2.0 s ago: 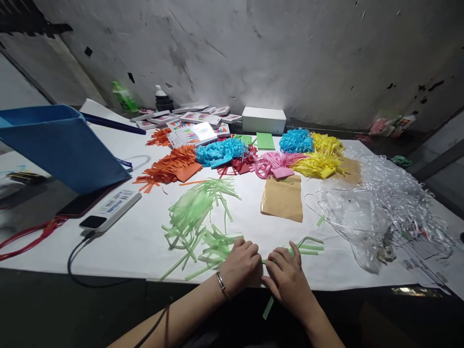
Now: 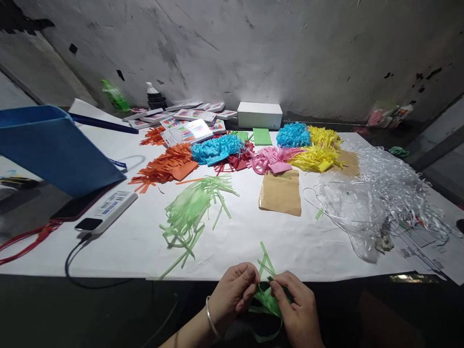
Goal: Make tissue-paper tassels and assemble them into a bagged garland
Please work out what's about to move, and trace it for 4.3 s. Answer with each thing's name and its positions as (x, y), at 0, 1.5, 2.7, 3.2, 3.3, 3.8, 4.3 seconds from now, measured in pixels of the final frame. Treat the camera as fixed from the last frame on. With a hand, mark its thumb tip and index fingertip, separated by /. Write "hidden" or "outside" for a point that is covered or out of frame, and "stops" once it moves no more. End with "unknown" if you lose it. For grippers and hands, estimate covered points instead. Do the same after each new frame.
light green tissue-paper tassel: (265, 296) (259, 300) (261, 293) (264, 254) (264, 247) (266, 217) (262, 207)
light green tissue-paper tassel: (191, 207) (191, 207) (191, 207) (191, 207) (191, 207) (193, 210) (245, 258)
left hand: (255, 263)/(259, 278) (260, 277)/(260, 284) (253, 283)/(263, 287) unknown
right hand: (275, 284)/(269, 291) (262, 288)/(258, 298) (260, 294)/(255, 294) unknown

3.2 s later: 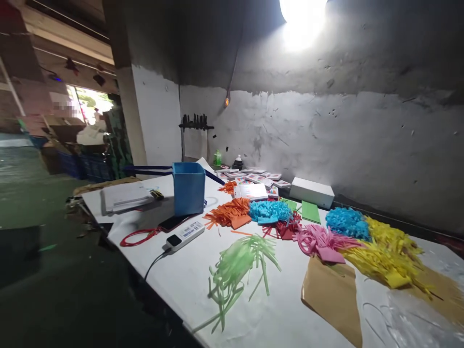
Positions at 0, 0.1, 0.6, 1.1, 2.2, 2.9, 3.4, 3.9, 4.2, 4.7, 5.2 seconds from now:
light green tissue-paper tassel: outside outside (314, 315) (311, 295) stops
light green tissue-paper tassel: (236, 264) (236, 264) (238, 262) outside outside outside outside outside outside outside outside

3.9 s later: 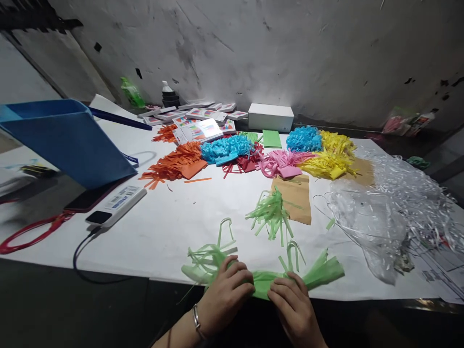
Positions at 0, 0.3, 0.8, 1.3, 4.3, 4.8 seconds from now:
left hand: (252, 285)/(255, 292) (249, 271)/(248, 279) (258, 291)/(260, 287) (257, 275)/(259, 280) (352, 224)/(357, 227) (385, 228)/(375, 223)
right hand: (278, 298)/(267, 295) (281, 276)/(279, 283) (279, 295)/(272, 289) (282, 284)/(270, 281) unknown

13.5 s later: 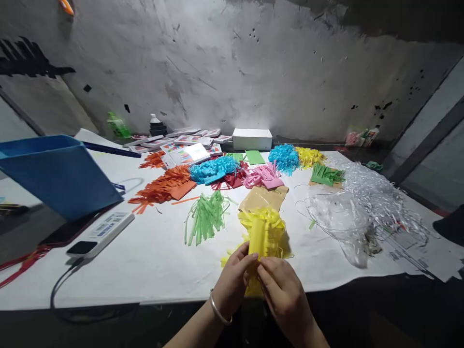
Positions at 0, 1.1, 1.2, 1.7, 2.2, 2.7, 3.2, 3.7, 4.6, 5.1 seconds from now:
left hand: (258, 254)/(260, 239) (257, 259)/(261, 252) (258, 260)/(263, 249) (259, 259)/(265, 252) (258, 255)/(264, 248) (260, 256)/(265, 251) (258, 252)/(264, 248) (261, 251)/(265, 246) (264, 254)/(268, 249) (265, 255)/(271, 251)
right hand: (265, 282)/(254, 270) (268, 263)/(261, 262) (267, 262)/(263, 263) (276, 257)/(268, 248) (269, 267)/(265, 258) (273, 259)/(267, 263) (275, 263)/(269, 260) (374, 239)/(370, 236) (274, 264)/(269, 264) (280, 258)/(280, 262)

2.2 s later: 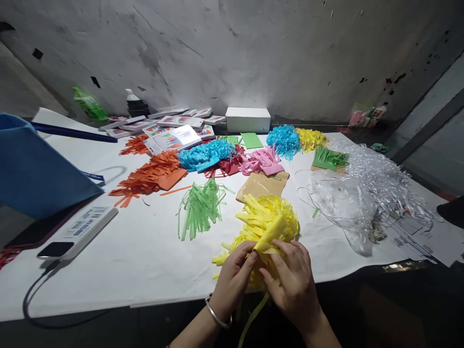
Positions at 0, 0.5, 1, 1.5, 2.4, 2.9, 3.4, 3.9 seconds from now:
left hand: (258, 253)/(265, 244) (261, 254)/(266, 247) (258, 250)/(265, 244) (262, 249)/(265, 240) (265, 251)/(269, 244) (267, 253)/(273, 247) (267, 254)/(275, 248) (269, 253)/(277, 247)
right hand: (271, 266)/(267, 256) (276, 256)/(269, 262) (278, 262)/(271, 259) (378, 226)/(373, 222) (277, 261)/(271, 262) (283, 255)/(283, 259) (286, 263)/(281, 258) (291, 259)/(285, 257)

